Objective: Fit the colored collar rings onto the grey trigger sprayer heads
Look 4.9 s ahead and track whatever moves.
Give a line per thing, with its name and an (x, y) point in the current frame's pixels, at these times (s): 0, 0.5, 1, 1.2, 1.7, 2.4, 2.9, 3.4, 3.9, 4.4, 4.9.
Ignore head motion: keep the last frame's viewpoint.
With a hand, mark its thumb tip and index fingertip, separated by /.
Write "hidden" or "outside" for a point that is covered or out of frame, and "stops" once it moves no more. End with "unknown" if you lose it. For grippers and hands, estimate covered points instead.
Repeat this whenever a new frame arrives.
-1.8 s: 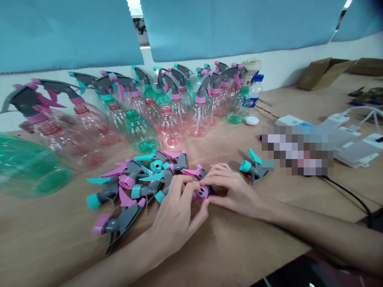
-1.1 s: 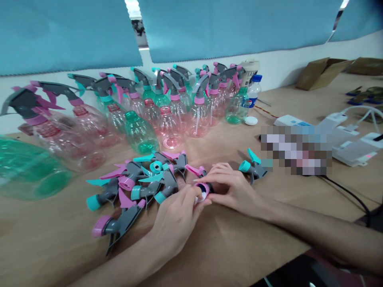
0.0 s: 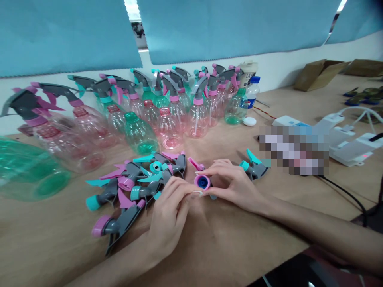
white gasket disc: (199, 193) (203, 192) (202, 189) (202, 193) (204, 185) (206, 185) (206, 187) (206, 189) (207, 188) (207, 185) (203, 186)
left hand: (193, 192)/(203, 196) (200, 191)/(196, 199) (197, 189)/(192, 191) (195, 188)/(194, 189) (208, 215)/(212, 197) (202, 204)/(209, 192) (208, 206)/(209, 197) (201, 207)/(207, 199) (202, 203)/(207, 198) (201, 199)/(200, 186) (202, 200)/(208, 190)
right hand: (202, 193)/(198, 178) (204, 193)/(196, 178) (203, 197)/(197, 182) (203, 201)/(196, 185) (206, 192)/(198, 180) (206, 193)/(200, 179) (206, 196)/(200, 184) (205, 199)/(200, 182) (207, 197)/(200, 181) (206, 196)/(202, 179) (204, 195)/(199, 182)

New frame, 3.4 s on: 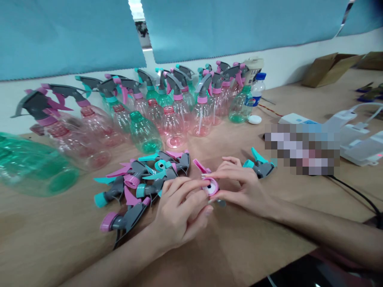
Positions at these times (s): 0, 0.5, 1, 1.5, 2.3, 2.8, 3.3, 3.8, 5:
grey sprayer head with pink collar: (210, 183) (211, 183) (211, 179) (207, 179) (140, 171) (144, 162) stops
grey sprayer head with teal collar: (259, 167) (259, 167) (259, 167) (259, 167) (259, 167) (259, 167) (251, 167) (224, 166) (221, 169)
left hand: (205, 205)/(212, 197) (206, 201)/(212, 196) (206, 198)/(204, 184) (207, 198)/(212, 188) (222, 227)/(217, 226) (219, 220)/(214, 224) (221, 197)/(218, 202) (225, 185)/(225, 172) (218, 184)/(224, 171)
right hand: (210, 197)/(204, 180) (211, 195)/(204, 179) (210, 195)/(206, 177) (209, 193)/(204, 180) (133, 191)/(126, 169) (230, 167)/(225, 157) (239, 173)/(248, 167) (221, 176)/(220, 165) (220, 182)/(212, 167)

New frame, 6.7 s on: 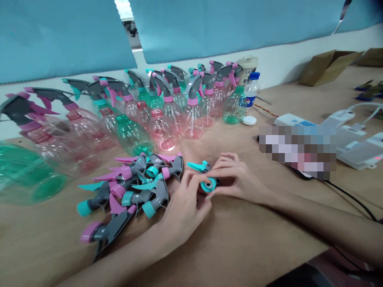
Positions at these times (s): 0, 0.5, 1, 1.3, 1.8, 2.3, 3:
grey sprayer head with teal collar: (208, 181) (206, 182) (211, 174) (211, 171) (212, 171) (213, 169) (212, 175)
white gasket disc: (208, 184) (206, 186) (206, 190) (203, 192) (204, 192) (207, 187) (208, 173)
left hand: (205, 196)/(210, 188) (203, 196)/(206, 193) (203, 193)/(208, 193) (202, 193)/(203, 196) (207, 193)/(204, 196) (208, 189)/(207, 187) (203, 177)/(207, 168)
right hand: (209, 197)/(202, 180) (208, 196)/(201, 180) (210, 187)/(206, 174) (211, 184)/(208, 169) (211, 183)/(208, 169) (211, 181)/(208, 167) (212, 190)/(206, 174)

